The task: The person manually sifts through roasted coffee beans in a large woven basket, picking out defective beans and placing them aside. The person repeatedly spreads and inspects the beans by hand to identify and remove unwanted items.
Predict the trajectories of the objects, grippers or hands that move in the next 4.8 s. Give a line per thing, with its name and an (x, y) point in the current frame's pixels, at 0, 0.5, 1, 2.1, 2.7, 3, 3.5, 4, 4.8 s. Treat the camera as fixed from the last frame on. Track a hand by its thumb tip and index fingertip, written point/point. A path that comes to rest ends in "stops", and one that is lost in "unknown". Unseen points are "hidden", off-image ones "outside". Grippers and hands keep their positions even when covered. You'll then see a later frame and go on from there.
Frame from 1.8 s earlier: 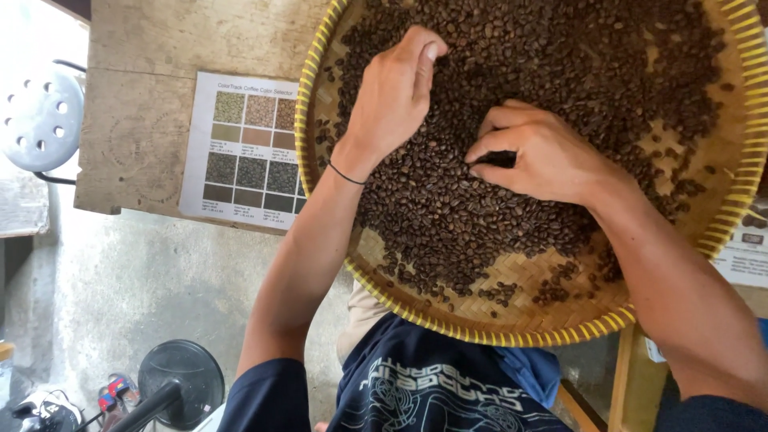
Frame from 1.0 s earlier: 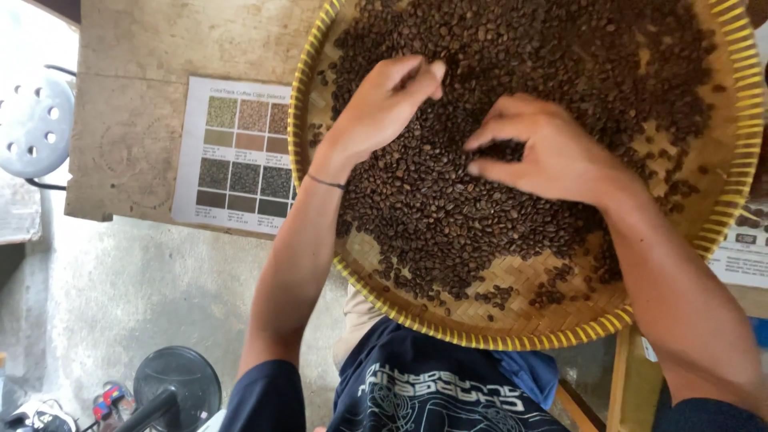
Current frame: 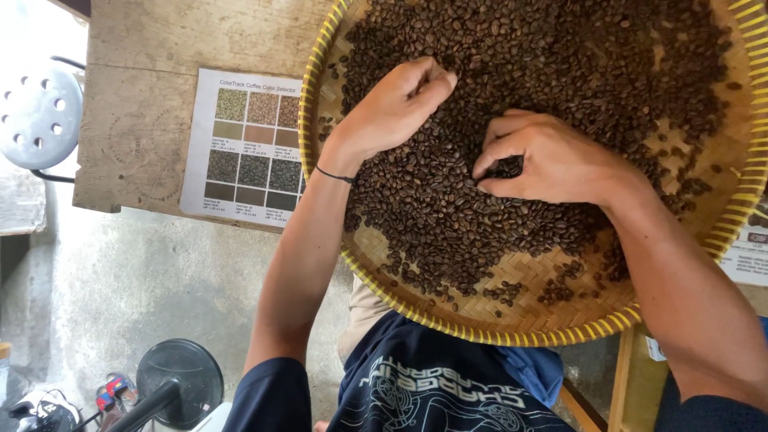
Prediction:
left hand: (455, 80)/(432, 104) (488, 86)/(491, 137) (449, 53)/(435, 95) (454, 56)/(471, 85) (398, 134)/(406, 127) (402, 140)/(412, 136) (385, 104)/(386, 111) (379, 104)/(390, 116) (356, 89)/(383, 93)
right hand: (483, 188)/(477, 180) (481, 127)/(472, 123) (467, 175)/(456, 164) (480, 106)/(474, 64) (465, 125)/(460, 127) (467, 121)/(459, 121) (420, 150)/(418, 148) (417, 149)/(418, 139) (401, 157)/(393, 147)

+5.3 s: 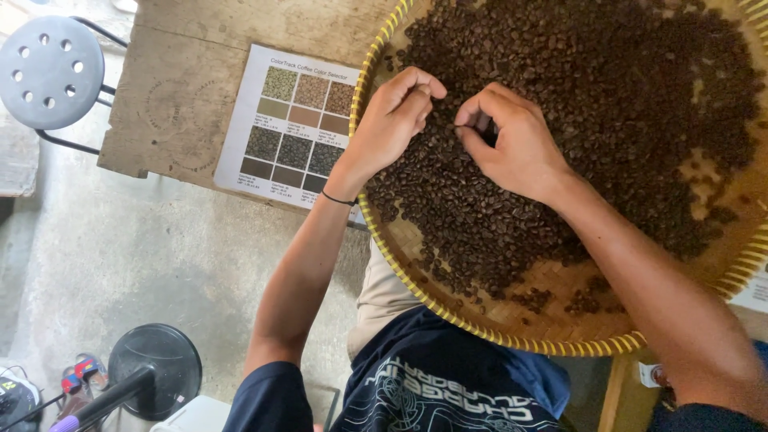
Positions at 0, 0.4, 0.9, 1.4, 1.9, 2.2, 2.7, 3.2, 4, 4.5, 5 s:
small handful of defective coffee beans: hidden hidden hidden hidden hidden hidden hidden (533, 105) (511, 96) hidden hidden
left hand: (424, 86)/(441, 101) (437, 113)/(445, 117) (427, 147)/(435, 142) (428, 145)/(426, 144) (420, 145)/(419, 142) (427, 135)/(423, 134) (515, 73)/(518, 94) (550, 82)/(535, 95) (496, 17)/(520, 54) (639, 177)/(643, 92) (527, 56)/(537, 47)
right hand: (461, 130)/(459, 124) (452, 150)/(449, 134) (473, 140)/(468, 135) (458, 132)/(448, 129) (462, 125)/(458, 127) (484, 117)/(476, 117) (523, 97)/(506, 95) (547, 86)/(525, 92) (560, 81)/(519, 83) (564, 84)/(538, 91) (633, 59)/(603, 77)

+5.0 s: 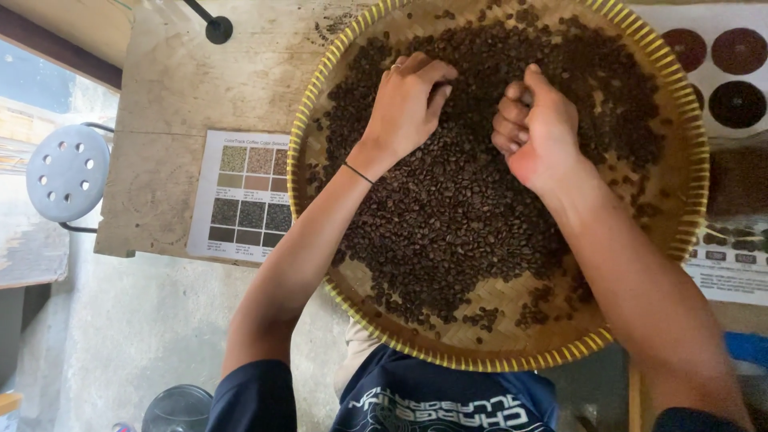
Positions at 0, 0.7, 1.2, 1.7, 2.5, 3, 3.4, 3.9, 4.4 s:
left hand: (446, 87)/(453, 77) (460, 86)/(457, 88) (469, 113)/(474, 114) (422, 95)/(427, 85) (498, 176)/(500, 111) (495, 200)/(520, 164) (494, 186)/(503, 169) (429, 122)/(453, 107) (445, 119)/(450, 102)
right hand: (535, 74)/(512, 93) (523, 80)/(486, 89) (508, 86)/(474, 96) (505, 92)/(503, 107) (565, 65)/(566, 98) (574, 57)/(573, 89) (573, 51)/(544, 77) (538, 74)/(535, 105) (510, 92)/(516, 120)

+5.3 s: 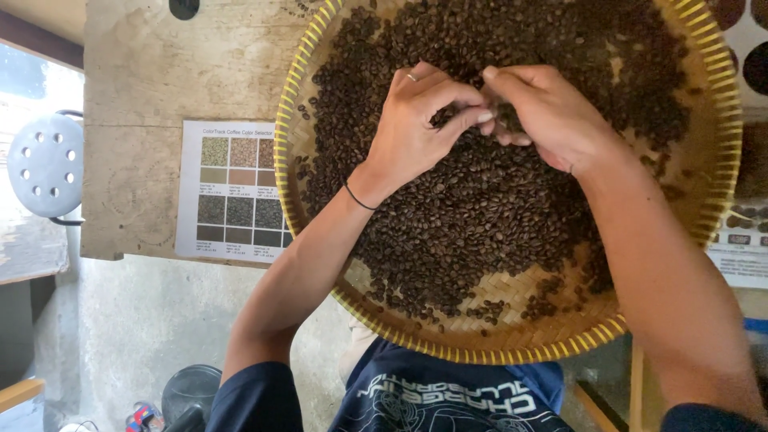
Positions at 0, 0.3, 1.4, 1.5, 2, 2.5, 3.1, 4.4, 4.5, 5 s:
small handful of defective coffee beans: (508, 118) (510, 111) hidden hidden hidden hidden hidden (501, 95) hidden hidden
left hand: (487, 112)/(484, 107) (480, 96)/(491, 88) (436, 66)/(434, 84) (430, 59)/(420, 83) (459, 76)/(460, 81) (485, 103)/(491, 101) (443, 155)/(451, 152) (447, 68)/(469, 63) (446, 63)/(465, 44) (506, 123)/(512, 76)
right hand: (488, 72)/(479, 108) (489, 65)/(490, 94) (491, 115)/(492, 122) (489, 116)/(490, 120) (487, 92)/(484, 106) (483, 92)/(484, 108) (482, 66)/(516, 104) (505, 45)/(470, 70) (507, 48)/(520, 78) outside/(737, 60)

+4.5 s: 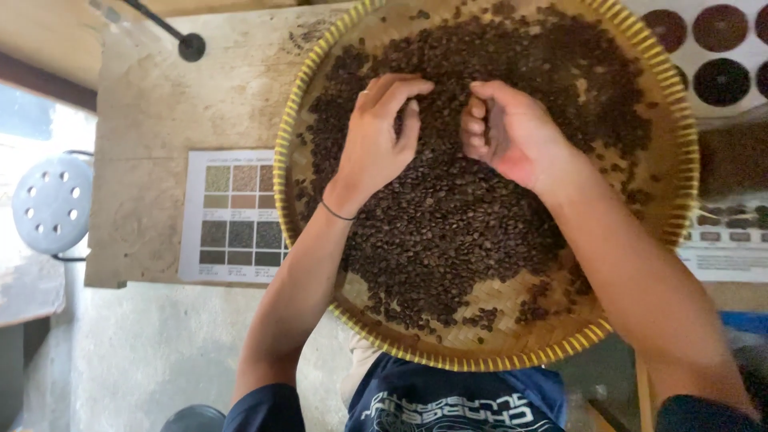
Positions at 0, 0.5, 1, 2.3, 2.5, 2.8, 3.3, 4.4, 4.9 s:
left hand: (416, 103)/(430, 86) (476, 151)/(478, 109) (463, 152)/(475, 112) (415, 108)/(417, 85) (412, 112)/(418, 99) (416, 105)/(427, 91) (423, 106)/(436, 94) (380, 48)/(379, 80) (415, 73)/(425, 65)
right hand: (469, 87)/(482, 112) outside/(651, 93) outside (410, 184)/(405, 157) (414, 197)/(403, 183) (491, 90)/(482, 81) (470, 95)/(471, 87) (478, 64)/(466, 60) (453, 132)/(449, 128)

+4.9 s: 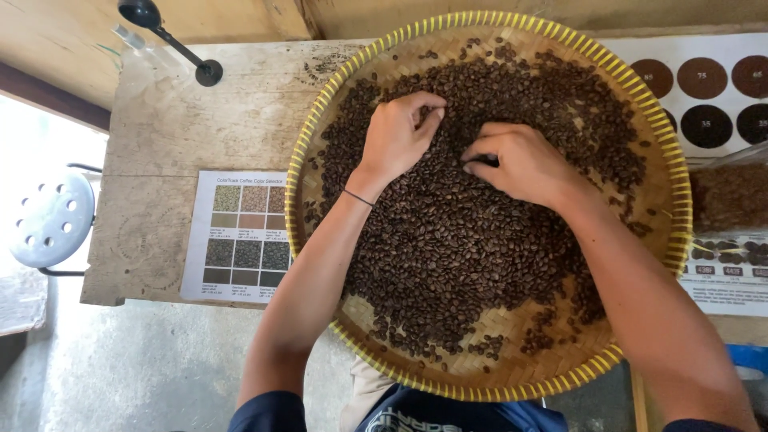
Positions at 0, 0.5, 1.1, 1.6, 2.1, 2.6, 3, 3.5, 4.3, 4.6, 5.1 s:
left hand: (437, 109)/(447, 103) (445, 120)/(447, 111) (419, 85)/(407, 114) (405, 99)/(408, 82) (416, 101)/(429, 104) (425, 125)/(431, 126) (432, 90)/(449, 122) (433, 95)/(422, 134) (437, 103)/(438, 136) (439, 105)/(442, 137) (433, 101)/(425, 142)
right hand: (471, 164)/(466, 160) (511, 112)/(500, 110) (476, 120)/(479, 110) (460, 122)/(447, 111) (449, 127)/(447, 114) (452, 129)/(456, 119) (455, 117)/(459, 114) (451, 191)/(442, 186) (453, 193)/(446, 187) (457, 181)/(446, 175) (433, 207)/(428, 196)

